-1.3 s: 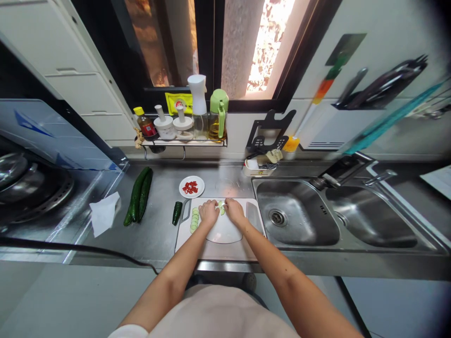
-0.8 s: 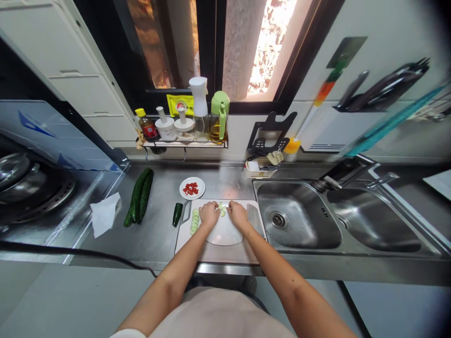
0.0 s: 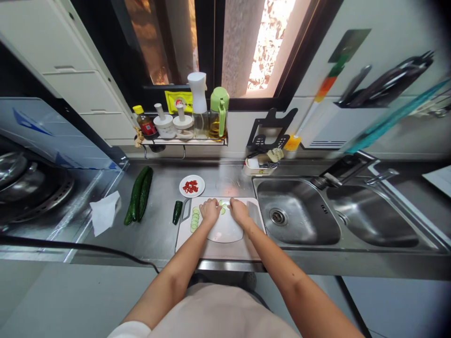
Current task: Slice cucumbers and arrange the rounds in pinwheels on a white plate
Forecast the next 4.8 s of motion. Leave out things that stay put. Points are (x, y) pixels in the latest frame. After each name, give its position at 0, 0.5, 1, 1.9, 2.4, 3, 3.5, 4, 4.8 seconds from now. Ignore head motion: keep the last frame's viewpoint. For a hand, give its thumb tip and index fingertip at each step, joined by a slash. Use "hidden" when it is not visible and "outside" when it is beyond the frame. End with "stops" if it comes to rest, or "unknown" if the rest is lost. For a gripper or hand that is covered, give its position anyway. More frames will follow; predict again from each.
left hand: (220, 205)/(217, 206) (220, 206)/(217, 206) (220, 206)/(217, 206) (220, 206)/(217, 206) (220, 206)/(217, 206) (220, 206)/(217, 206) (218, 206)/(216, 207) (219, 223)/(217, 224) (193, 232)/(190, 230)

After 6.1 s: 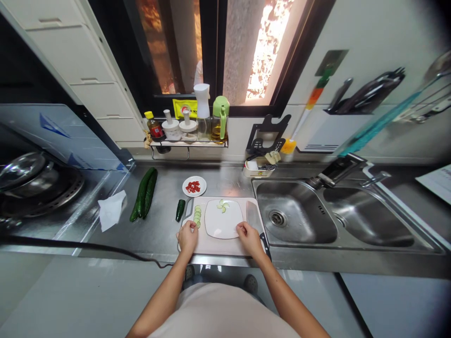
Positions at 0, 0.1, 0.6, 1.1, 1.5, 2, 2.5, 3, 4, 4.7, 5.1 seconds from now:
thin cucumber slice: (197, 225) (197, 225) (213, 217) (218, 219) (221, 220) (221, 219) (222, 223) (229, 224) (235, 222) stops
left hand: (195, 227)/(195, 226) (196, 225)/(196, 223) (212, 215)/(210, 213) (216, 215)/(214, 214) (220, 216)/(219, 214) (222, 218)/(219, 211) (223, 220)/(220, 211) (230, 225)/(228, 219) (233, 220)/(234, 220) (233, 218)/(235, 216) (234, 217)/(235, 216)
right hand: (238, 227)/(237, 229) (238, 227)/(237, 229) (226, 217)/(224, 216) (222, 216)/(222, 218) (224, 219)/(223, 221) (224, 219)/(223, 222) (225, 220)/(224, 223) (232, 225)/(231, 228) (237, 226)/(237, 226) (237, 225)/(236, 222) (236, 225)/(236, 221)

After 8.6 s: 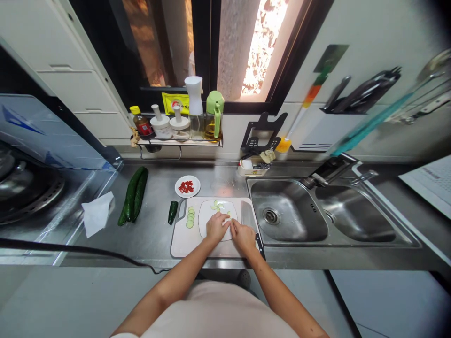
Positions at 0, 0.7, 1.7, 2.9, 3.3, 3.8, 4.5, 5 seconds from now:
thin cucumber slice: (190, 225) (190, 225) (189, 225) (215, 229) (216, 232) (216, 230) (214, 226) (215, 225)
left hand: (229, 220)/(229, 217) (190, 226)/(188, 223) (189, 226)/(185, 225) (215, 231)/(211, 230) (219, 232)/(214, 230) (214, 225)/(217, 231) (216, 227)/(212, 213) (217, 225)/(212, 207)
right hand: (232, 224)/(233, 220) (232, 227)/(231, 223) (225, 236)/(223, 231) (220, 230)/(216, 224) (219, 231)/(217, 232) (220, 229)/(217, 229) (219, 229)/(216, 229) (218, 225)/(217, 228)

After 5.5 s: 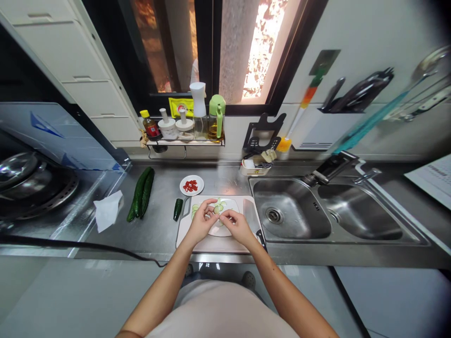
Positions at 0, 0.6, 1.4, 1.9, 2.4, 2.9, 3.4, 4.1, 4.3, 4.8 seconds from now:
thin cucumber slice: (218, 217) (220, 217) (227, 208) (232, 214) (233, 214) stops
left hand: (221, 215)/(217, 201) (222, 215)/(220, 205) (224, 211)/(222, 208) (228, 215)/(229, 213) (229, 215)/(230, 215) stops
right hand: (220, 216)/(220, 220) (221, 215)/(222, 219) (228, 206)/(230, 209) (234, 212)/(236, 212) (235, 213)/(236, 212) (236, 213)/(237, 211) (239, 211)/(240, 210) stops

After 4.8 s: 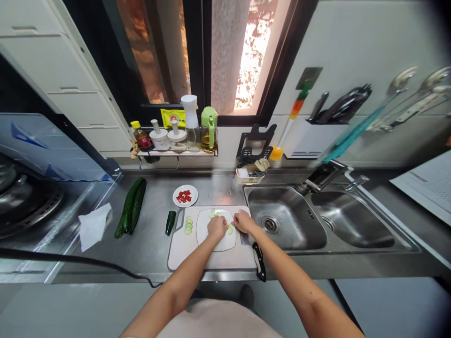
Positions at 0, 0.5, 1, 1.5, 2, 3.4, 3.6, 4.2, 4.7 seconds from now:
thin cucumber slice: (187, 231) (187, 231) (187, 231) (187, 231) (187, 231) (188, 230) (188, 230) (207, 224) (207, 225)
left hand: (226, 225)/(225, 225) (226, 224)/(225, 224) (226, 224)/(226, 226) (215, 231)/(214, 230) (182, 236)/(181, 233) (186, 232)/(186, 231) (188, 229)/(186, 229) (206, 224)/(202, 220) (209, 224)/(204, 222)
right hand: (233, 222)/(235, 222) (237, 221)/(236, 223) (243, 229)/(243, 231) (246, 235)/(245, 237) (243, 236)/(243, 238) (234, 244)/(234, 246) (234, 243)/(234, 246) (222, 218)/(221, 219) (210, 218)/(210, 222)

